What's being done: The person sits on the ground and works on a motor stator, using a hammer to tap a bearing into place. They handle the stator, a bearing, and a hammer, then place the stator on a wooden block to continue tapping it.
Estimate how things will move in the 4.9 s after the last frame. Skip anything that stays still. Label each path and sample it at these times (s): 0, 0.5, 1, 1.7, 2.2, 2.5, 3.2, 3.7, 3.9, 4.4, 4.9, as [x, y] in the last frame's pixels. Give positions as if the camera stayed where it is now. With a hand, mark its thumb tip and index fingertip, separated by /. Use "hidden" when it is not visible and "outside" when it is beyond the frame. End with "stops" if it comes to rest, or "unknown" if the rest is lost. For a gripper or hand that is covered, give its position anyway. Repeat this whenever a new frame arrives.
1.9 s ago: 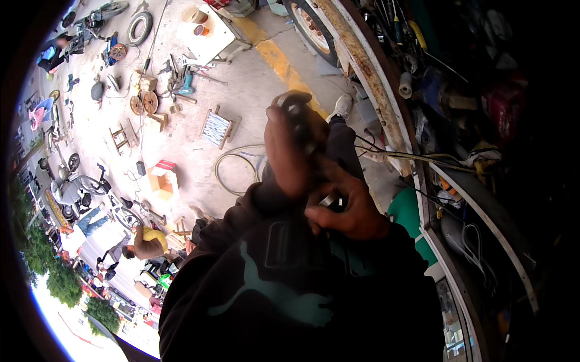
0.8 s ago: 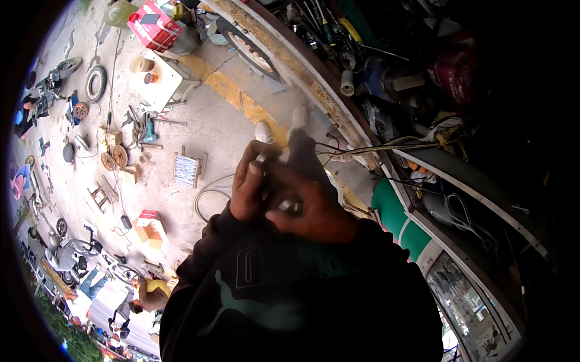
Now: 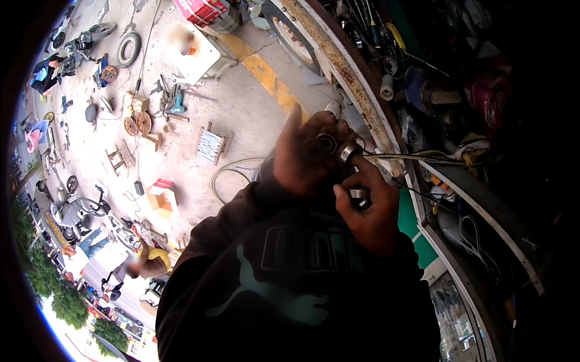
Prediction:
beige plastic tube: [444, 97] [444, 97] [444, 97] [444, 97] [453, 110] [458, 123] [460, 136] [372, 159] [346, 161] [302, 173] [314, 168]
shiny steel bearing: [350, 153] hidden hidden hidden [477, 134] [482, 136] [497, 145] [435, 147] [401, 176] hidden hidden
shiny steel bearing: [359, 195] hidden hidden hidden [472, 145] [476, 151] [491, 173] [442, 195] [411, 221] [330, 228] hidden
dark worn bearings: [323, 146] [340, 150] [352, 153] hidden hidden hidden hidden hidden hidden hidden hidden
left hand: [292, 107]/[332, 113] [341, 148]/[350, 138] [359, 134]/[362, 143] [426, 105]/[422, 88] [431, 116]/[433, 97] [434, 128]/[437, 109] [440, 146]/[441, 121] [372, 165]/[367, 134] [347, 162]/[338, 128] [317, 167]/[304, 138] [327, 164]/[317, 145]
right hand: [337, 190]/[350, 154] [332, 184]/[343, 169] [413, 156]/[401, 156] [461, 127]/[451, 120] [485, 124]/[476, 117] [489, 120]/[480, 117] [509, 141]/[494, 129] [450, 142]/[421, 141] [410, 174]/[389, 168] [319, 240]/[307, 200] [310, 216]/[315, 194]

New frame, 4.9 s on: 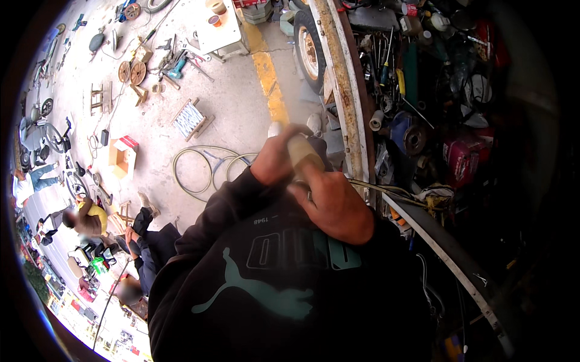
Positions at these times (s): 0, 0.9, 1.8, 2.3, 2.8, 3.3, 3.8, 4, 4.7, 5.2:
beige plastic tube: [304, 154] [294, 157] [298, 147] [305, 151] [316, 157] [325, 162] [339, 172] [426, 193] [454, 194] [447, 170]
shiny steel bearing: hidden hidden [348, 214] [345, 183] [327, 166] hidden hidden hidden hidden hidden
dark worn bearings: hidden hidden [342, 187] [353, 161] hidden hidden hidden hidden hidden hidden
left hand: [312, 158]/[308, 138] [303, 160]/[303, 142] [295, 160]/[297, 142] [294, 163]/[298, 145] [307, 169]/[314, 148] [314, 172]/[318, 151] [319, 172]/[325, 153] [317, 179]/[326, 161] [336, 182]/[347, 166] [359, 142]/[354, 133]
right hand: [290, 193]/[300, 174] [323, 171]/[324, 157] [353, 164]/[334, 161] [382, 138]/[349, 134] [353, 138]/[353, 124] [370, 155]/[360, 139] [373, 158]/[365, 143] [334, 168]/[341, 156] [359, 190]/[378, 173] [433, 175]/[434, 178]

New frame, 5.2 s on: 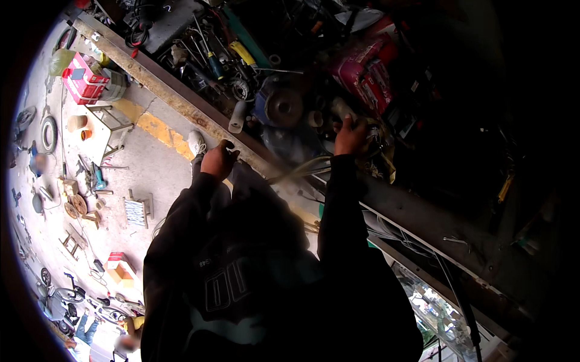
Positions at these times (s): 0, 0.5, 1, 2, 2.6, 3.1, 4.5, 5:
beige plastic tube: [343, 110] [343, 101] [343, 84] [343, 84] hidden hidden hidden hidden
short gray pipe: [237, 117] [237, 117] [234, 130] hidden hidden hidden hidden hidden
left hand: [236, 152]/[228, 146] [233, 130]/[226, 129] [226, 144]/[220, 148] [205, 181]/[198, 185] [176, 224]/[179, 233] [170, 231]/[177, 235] [66, 293]/[61, 277] [71, 291]/[74, 277]
right hand: [344, 115]/[351, 115] [333, 91]/[345, 93] [272, 153]/[266, 154] [289, 117]/[302, 105] [314, 108]/[316, 104] [355, 127]/[361, 120] [72, 291]/[62, 287] [72, 288]/[71, 284]

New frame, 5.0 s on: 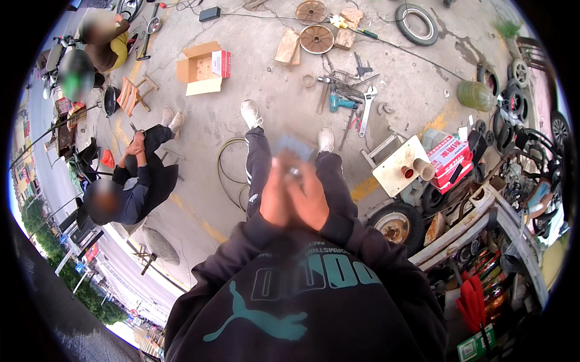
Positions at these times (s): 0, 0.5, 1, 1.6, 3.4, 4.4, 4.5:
round rusty motor cover: [316, 39] [316, 39] [316, 39] [316, 39] [277, 81] stops
left hand: [277, 159]/[290, 150] [258, 116]/[264, 101] [261, 89]/[267, 80] [285, 87]/[287, 89] [300, 122]/[298, 119] [267, 127]/[267, 121] [267, 127]/[267, 122]
right hand: [287, 178]/[290, 163] [274, 87]/[264, 84] [273, 80]/[265, 84] [329, 57]/[330, 63] [284, 91]/[281, 93] [285, 79]/[289, 77] [285, 79]/[289, 77]

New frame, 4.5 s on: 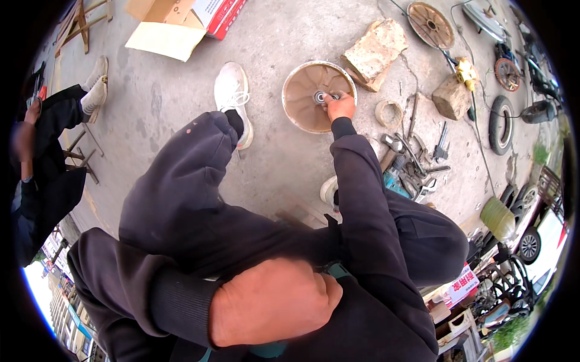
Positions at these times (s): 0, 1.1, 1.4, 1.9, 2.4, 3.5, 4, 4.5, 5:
shiny steel bearing: [335, 96] hidden hidden [379, 77] [372, 66] stops
dark worn bearings: hidden hidden hidden hidden hidden hidden [287, 193] [312, 186] [344, 178]
left hand: [300, 299]/[306, 285] [306, 292]/[326, 277] [308, 279]/[326, 266] [320, 247]/[329, 231] [328, 253]/[341, 234] [277, 273]/[276, 256] [294, 215]/[298, 186] [301, 234]/[284, 216] [330, 230]/[311, 214]
right hand: [322, 95]/[329, 94] [309, 98]/[314, 93] [392, 116]/[387, 114] [374, 83]/[386, 65] [376, 124]/[392, 116] [359, 166]/[366, 165] [363, 172]/[372, 168] [363, 169]/[373, 165] [358, 165]/[365, 160]

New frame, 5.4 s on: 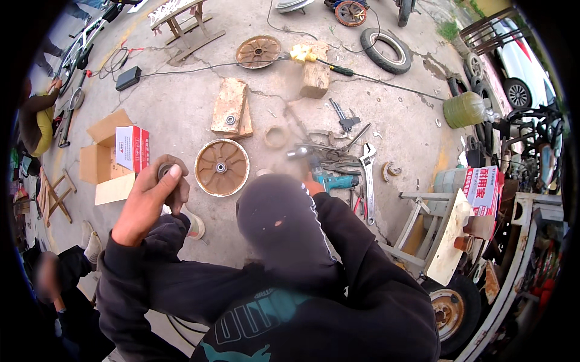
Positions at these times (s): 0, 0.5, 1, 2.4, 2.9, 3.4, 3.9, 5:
dark worn bearings: [167, 172] [176, 93] hidden hidden hidden hidden hidden hidden
ball-peen hammer: [302, 159] [310, 148] [310, 148] [310, 148] [310, 148] [310, 148] [310, 148] hidden
copper-wound motor stator: [351, 13] [351, 13] [351, 13] [358, 17] [349, 40] [435, 77] [372, 110] [374, 136]
left hand: [178, 165]/[182, 175] [188, 92]/[190, 95] [264, 110]/[264, 108] [286, 102]/[289, 101] [289, 92]/[291, 87] [292, 89]/[292, 86] [277, 123]/[282, 132] [235, 116]/[238, 110]
right hand: [298, 192]/[301, 188] [355, 179]/[352, 178] [339, 74]/[342, 66] [361, 24]/[364, 26] [354, 46]/[359, 49] [430, 82]/[429, 91] [371, 122]/[373, 127] [382, 159]/[382, 154]

